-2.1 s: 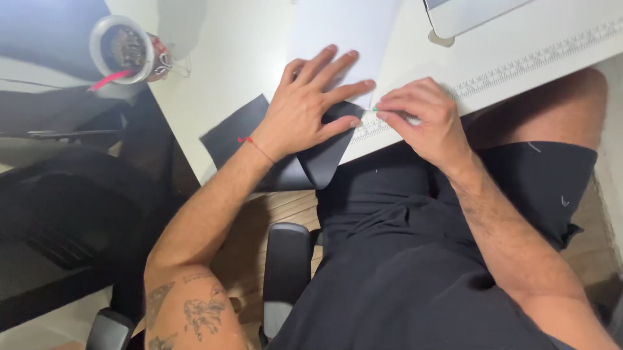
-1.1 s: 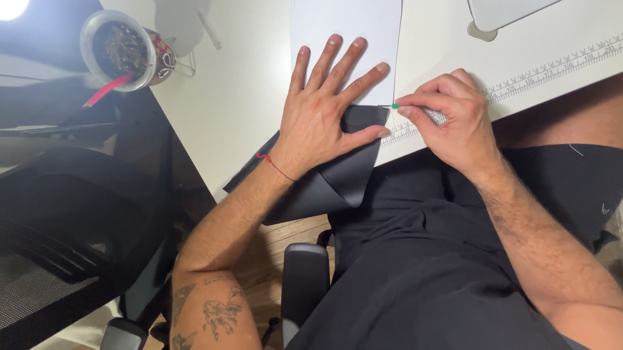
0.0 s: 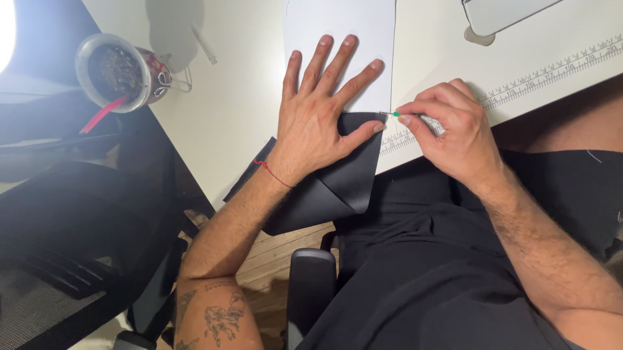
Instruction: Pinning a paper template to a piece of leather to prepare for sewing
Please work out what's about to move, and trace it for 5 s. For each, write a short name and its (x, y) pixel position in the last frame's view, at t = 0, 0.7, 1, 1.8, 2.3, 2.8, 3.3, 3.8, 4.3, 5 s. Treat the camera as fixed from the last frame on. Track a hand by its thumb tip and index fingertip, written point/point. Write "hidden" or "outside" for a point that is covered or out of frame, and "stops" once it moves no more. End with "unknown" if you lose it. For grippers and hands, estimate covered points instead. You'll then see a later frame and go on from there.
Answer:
joined black and white leather panel: (341, 107) (341, 105) (339, 105) (336, 97) stops
green-handled seam ripper: (397, 114) (390, 112) (398, 111) (392, 96) (391, 111) (391, 115) (388, 114) (389, 116) (384, 109) (404, 101)
left hand: (386, 122)/(378, 61) (387, 127)/(378, 60) (387, 129)/(374, 56) (366, 137)/(369, 125) (374, 125)/(368, 120) (371, 124)/(361, 115) (370, 124)/(359, 116) (370, 124)/(358, 117) (370, 126)/(357, 118) (382, 133)/(362, 112)
right hand: (400, 116)/(401, 109) (391, 112)/(394, 108) (401, 114)/(401, 104) (394, 98)/(398, 90) (395, 113)/(396, 111) (400, 114)/(398, 113) (396, 115)/(395, 114) (396, 117)/(396, 115) (391, 107)/(391, 106) (411, 104)/(400, 92)

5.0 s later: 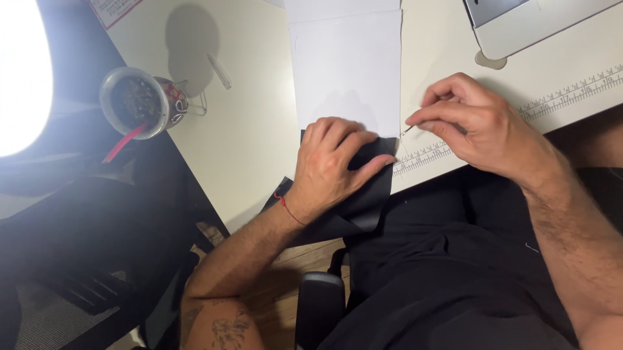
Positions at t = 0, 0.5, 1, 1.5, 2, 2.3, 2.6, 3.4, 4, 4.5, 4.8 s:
joined black and white leather panel: (349, 119) (351, 133) (324, 147) (318, 162) stops
green-handled seam ripper: (414, 125) (423, 95) (366, 150) (342, 167) (346, 171) (346, 171) (345, 177) (346, 173) (346, 172) (346, 172) (343, 178)
left hand: (391, 157)/(372, 137) (384, 169)/(369, 148) (365, 188)/(344, 175) (342, 197)/(342, 187) (339, 200)/(337, 190) (338, 200)/(337, 191) stops
right hand: (420, 128)/(409, 117) (405, 105)/(406, 96) (363, 150)/(356, 150) (337, 163)/(336, 168) (338, 173)/(338, 175) (340, 171)/(338, 176) (337, 178)/(339, 182) (341, 176)/(340, 180) (340, 175)/(339, 180) (340, 175)/(339, 181) (337, 184)/(340, 186)

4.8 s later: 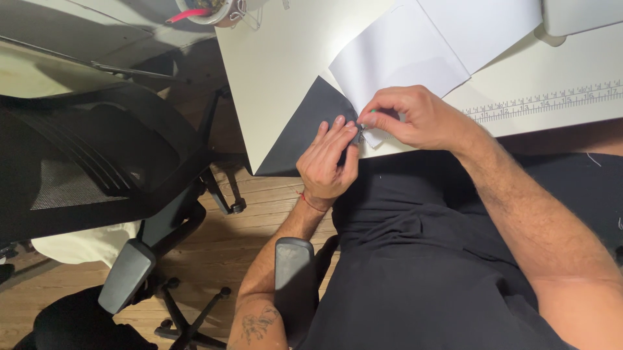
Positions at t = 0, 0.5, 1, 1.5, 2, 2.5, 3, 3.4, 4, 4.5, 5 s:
joined black and white leather panel: (349, 96) (348, 97) (349, 97) (349, 97) (348, 96) (346, 96) (347, 97) (343, 102) (345, 104) stops
right hand: (362, 119)/(363, 124) (366, 108)/(365, 116) (368, 109)/(365, 117) (369, 108)/(366, 117) (366, 111)/(364, 117) (368, 110)/(365, 119) (362, 114)/(363, 122) (374, 93)/(369, 102) (369, 109)/(367, 117) stops

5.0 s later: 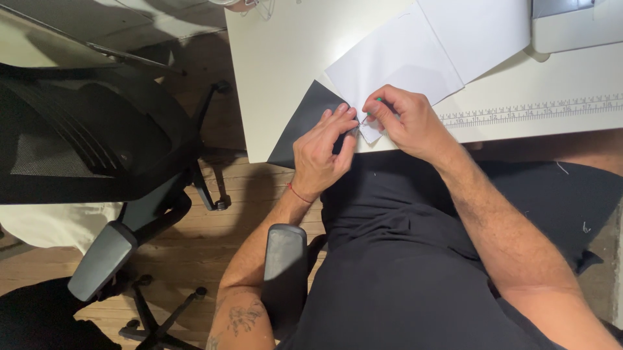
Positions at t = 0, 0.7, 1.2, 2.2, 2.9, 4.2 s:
left hand: (352, 131)/(357, 124) (358, 137)/(359, 126) (356, 135)/(358, 125) (351, 133)/(356, 126) (351, 133)/(356, 126) (327, 128)/(339, 119)
right hand: (369, 101)/(367, 110) (368, 98)/(364, 109) (367, 100)/(363, 110) (369, 97)/(364, 110) (364, 101)/(361, 114) (375, 85)/(369, 99)

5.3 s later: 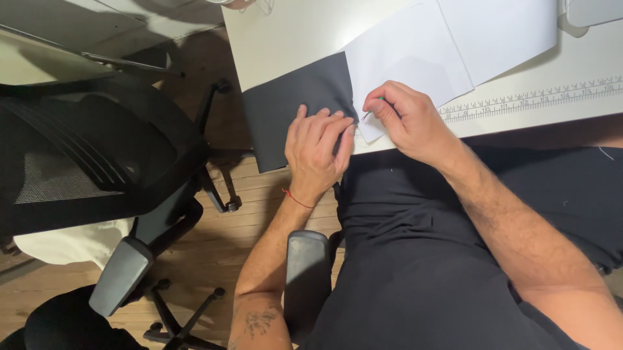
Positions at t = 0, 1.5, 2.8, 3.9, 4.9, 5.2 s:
joined black and white leather panel: (354, 92) (590, 342) outside outside outside outside
green-handled seam ripper: (370, 112) outside outside outside outside outside
left hand: (352, 126)/(350, 121) outside outside outside outside outside
right hand: (370, 101)/(367, 107) outside outside outside outside outside

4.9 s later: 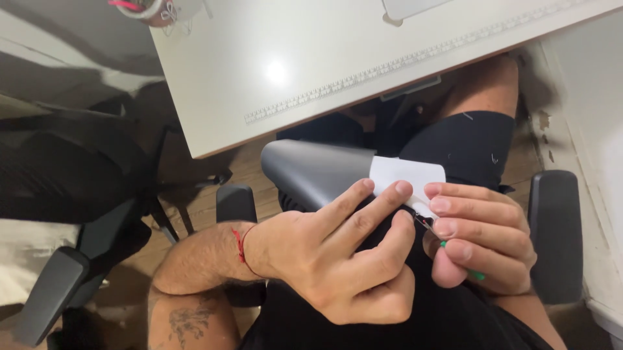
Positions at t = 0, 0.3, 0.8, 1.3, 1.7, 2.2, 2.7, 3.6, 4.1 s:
joined black and white leather panel: (375, 173) (372, 172) (357, 176) (363, 224) (364, 123) (348, 101) (341, 111) (355, 85) (353, 82)
green-handled seam ripper: (448, 247) (444, 241) (423, 217) (422, 128) (436, 54) (362, 15) (342, 26) (392, 8) outside
mate cup with red straw: (149, 9) (149, 9) (149, 9) (149, 9) (149, 9) (154, 37) (137, 68) (359, 176) (370, 198)
left hand: (402, 281)/(394, 270) (390, 259)/(379, 265) (377, 242)/(368, 258) (381, 206)/(353, 172) (180, 31)/(105, 3) (187, 44)/(135, 28) (215, 80)/(126, 31) (412, 261)/(372, 65) (425, 289)/(370, 78)
right hand: (446, 275)/(459, 245) (436, 255)/(454, 238) (419, 232)/(435, 217) (417, 134)/(427, 120) (445, 36)/(442, 41) (360, 1)/(359, 20) (338, 9)/(339, 23) outside/(390, 4) outside

